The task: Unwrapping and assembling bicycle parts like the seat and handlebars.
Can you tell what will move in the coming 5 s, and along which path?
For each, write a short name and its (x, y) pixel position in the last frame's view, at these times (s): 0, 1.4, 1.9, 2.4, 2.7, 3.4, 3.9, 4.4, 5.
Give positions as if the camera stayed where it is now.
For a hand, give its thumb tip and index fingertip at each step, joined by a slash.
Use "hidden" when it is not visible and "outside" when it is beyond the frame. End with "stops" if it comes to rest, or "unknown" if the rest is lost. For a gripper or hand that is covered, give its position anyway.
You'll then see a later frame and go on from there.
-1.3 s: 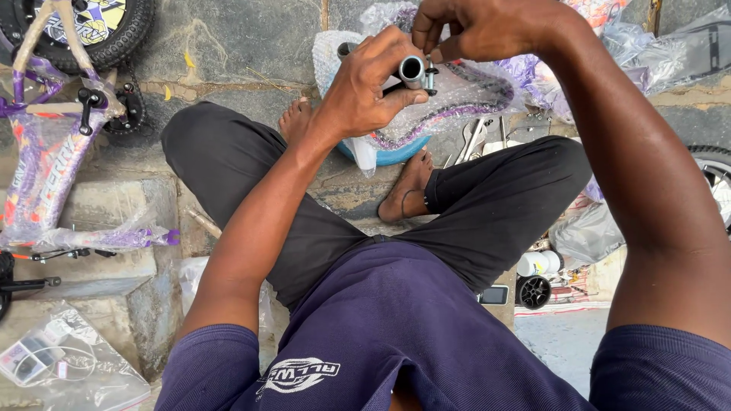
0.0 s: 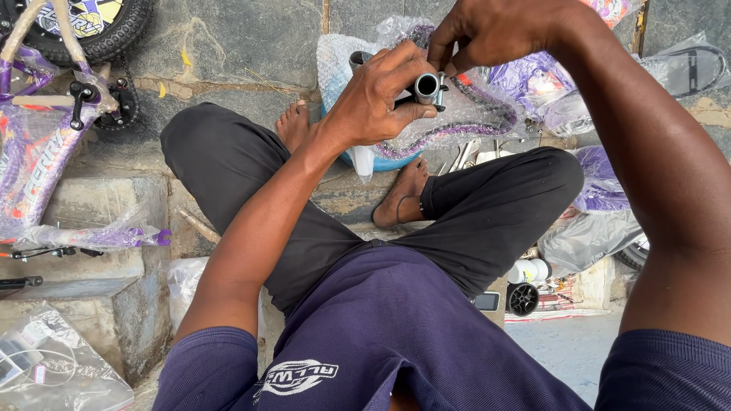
bubble-wrapped bicycle saddle with post and white backrest: (434, 103) (433, 109) (432, 109) (432, 109) (427, 102) (406, 113) (395, 108) (398, 73) (403, 73)
clear bubble wrap bag: (338, 66) (344, 65) (345, 64) (345, 65) (326, 71) (308, 70) (294, 64) (314, 65) hidden
left hand: (436, 120)/(430, 94) (433, 125)/(427, 97) (434, 127)/(429, 98) (435, 126)/(432, 97) (423, 124)/(419, 96) (402, 150)/(410, 122) (399, 139)/(400, 114) (403, 96)/(391, 62) (416, 81)/(401, 48)
right hand: (446, 77)/(434, 66) (447, 86)/(442, 86) (445, 92)/(442, 91) (447, 92)/(439, 87) (540, 59)/(535, 70) (423, 158)/(432, 150) (414, 158)/(429, 150) (442, 134)/(448, 129) (402, 154)/(401, 144)

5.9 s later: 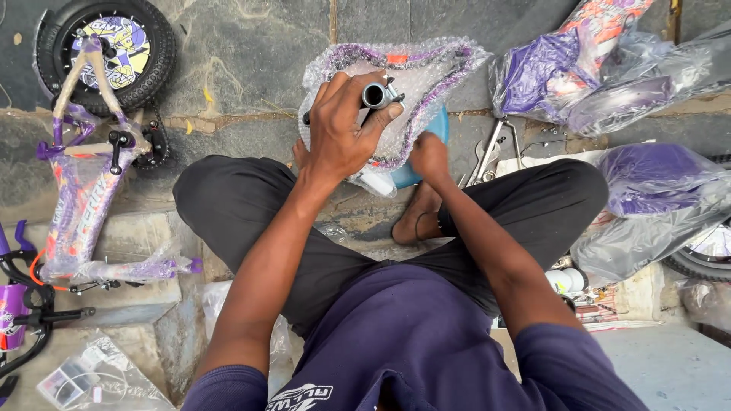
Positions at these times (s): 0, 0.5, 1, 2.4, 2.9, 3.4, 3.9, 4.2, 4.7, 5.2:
bubble-wrapped bicycle saddle with post and white backrest: (391, 94) (389, 79) (390, 87) (398, 95) (405, 96) (420, 110) (433, 115) (442, 109) (423, 107) (406, 88)
small white bottle with black lid: (565, 281) (565, 281) (565, 281) (565, 281) (565, 281) (565, 281) (565, 281) (565, 281) (569, 275) (615, 304)
left hand: (402, 110)/(384, 83) (406, 91)/(382, 76) (413, 88)/(399, 53) (418, 92)/(399, 78) (409, 94)/(392, 74) (417, 118)/(398, 89) (415, 131)/(402, 108) (435, 135)/(428, 98) (413, 114)/(393, 86) (380, 103)/(364, 99)
right hand: (412, 145)/(417, 140) (411, 101)/(417, 90) (408, 95)/(416, 87) (418, 96)/(426, 93) (411, 105)/(426, 90) (508, 153)/(527, 137) (509, 204)/(506, 202) (445, 186)/(443, 184) (530, 257)/(539, 253) (588, 296)/(590, 293)

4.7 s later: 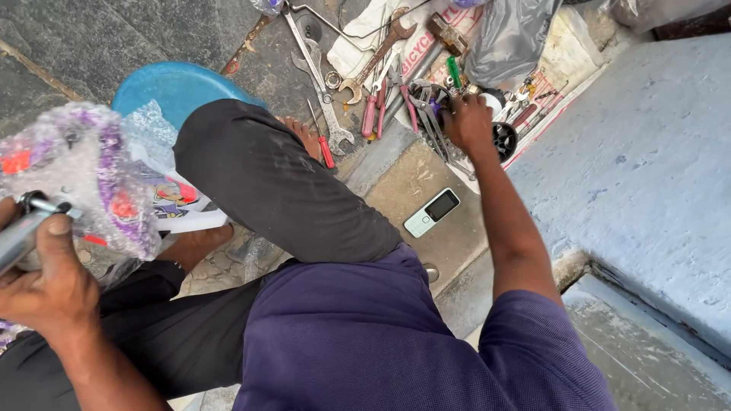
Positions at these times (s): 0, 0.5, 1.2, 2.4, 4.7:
bubble-wrapped bicycle saddle with post and white backrest: (80, 183) (70, 166) (47, 173) (47, 190) (39, 208)
small white bottle with black lid: (489, 105) (573, 83) (562, 79) stops
grey plastic-wrapped part: (511, 40) (511, 40) (564, 10) outside outside
left hand: (55, 215)/(16, 206) (38, 223)/(48, 217) (15, 230)/(26, 215) (24, 227)/outside outside/(12, 253)
right hand: (447, 117)/(453, 104) (535, 99)/(536, 93) (506, 76)/(525, 50) (473, 66)/(486, 71) (509, 68)/(496, 75)

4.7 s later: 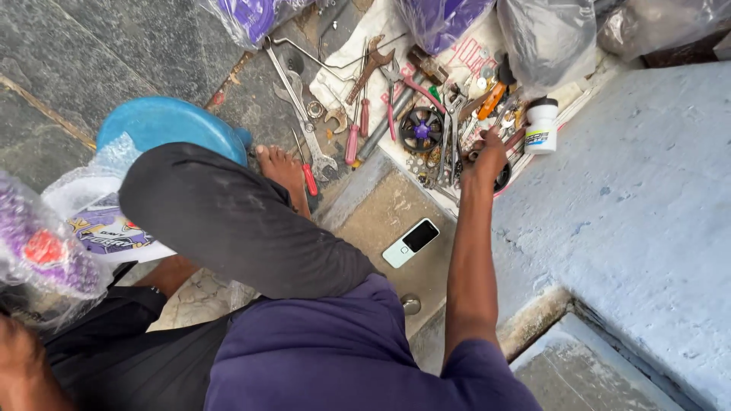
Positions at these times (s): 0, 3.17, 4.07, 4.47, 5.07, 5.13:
bubble-wrapped bicycle saddle with post and white backrest: (40, 245) outside outside outside outside outside
clear bubble wrap bag: (103, 166) (173, 142) outside outside (87, 171) (56, 167)
offset ring spanner: (313, 59) (180, 77) (127, 113) (158, 80) (245, 204) (261, 245)
left hand: outside/(6, 289) outside outside outside outside outside
right hand: (496, 130)/(485, 135) (148, 106)/(161, 112) (101, 186)/(88, 175) (129, 149)/(115, 133) (245, 258)/(225, 200) (261, 286)/(234, 220)

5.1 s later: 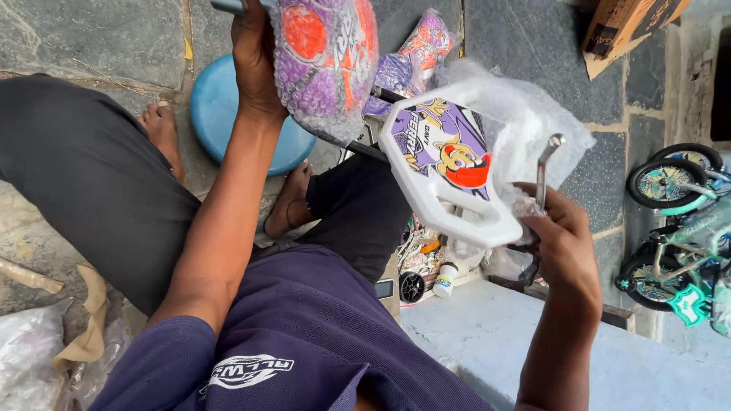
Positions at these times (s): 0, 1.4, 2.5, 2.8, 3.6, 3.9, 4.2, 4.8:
bubble-wrapped bicycle saddle with post and white backrest: (326, 63) (322, 82) (261, 104) (273, 105) (281, 96) (296, 97) (297, 76) (308, 99)
clear bubble wrap bag: (520, 126) (484, 200) (432, 251) (418, 257) (429, 240) (423, 198) (434, 168) (482, 180)
offset ring spanner: (540, 203) (533, 227) (554, 218) (479, 182) (485, 184) (429, 115) (422, 147) (406, 225)
left hand: (248, 0)/outside (262, 22)/(283, 26) (214, 63)/(243, 58) (220, 61)/(250, 58) (213, 100)/(241, 101) (165, 102)/(198, 105) (162, 109)/(196, 113) (254, 62)/(282, 80)
right hand: (525, 217)/(514, 188) (507, 226)/(506, 213) (524, 208)/(512, 212) (456, 204)/(462, 192) (471, 190)/(483, 180) (425, 128)/(424, 124) (436, 95)/(437, 92) (392, 222)/(426, 197)

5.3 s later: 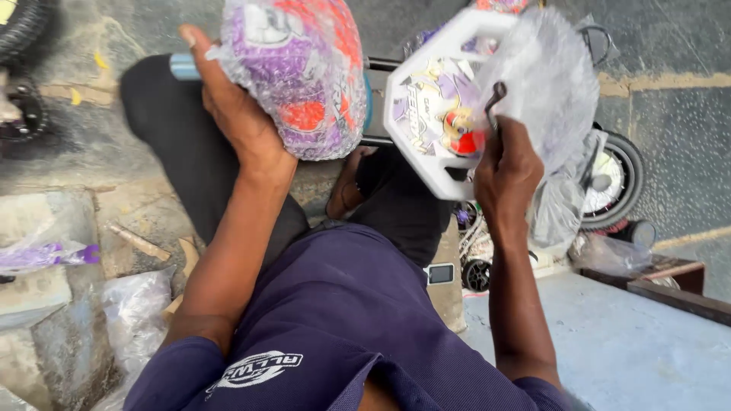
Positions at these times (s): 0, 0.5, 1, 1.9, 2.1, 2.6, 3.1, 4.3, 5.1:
bubble-wrapped bicycle saddle with post and white backrest: (299, 78) (277, 120) (313, 235) (313, 235) (313, 235) (313, 235) (313, 235) (313, 235) (276, 270)
clear bubble wrap bag: (546, 91) outside outside outside outside outside (449, 6) (448, 125) (419, 131)
offset ring spanner: (493, 120) outside outside outside outside outside (555, 72) (419, 241) (505, 201)
left hand: (189, 45)/(251, 38) (166, 198)/(216, 151) (237, 230)/(257, 221) outside outside outside outside (391, 68)/(381, 35) (275, 68)/(326, 75)
right hand: (494, 133)/(495, 120) outside outside outside outside outside (513, 83)/(508, 84) (413, 243)/(415, 234) (453, 188)/(493, 141)

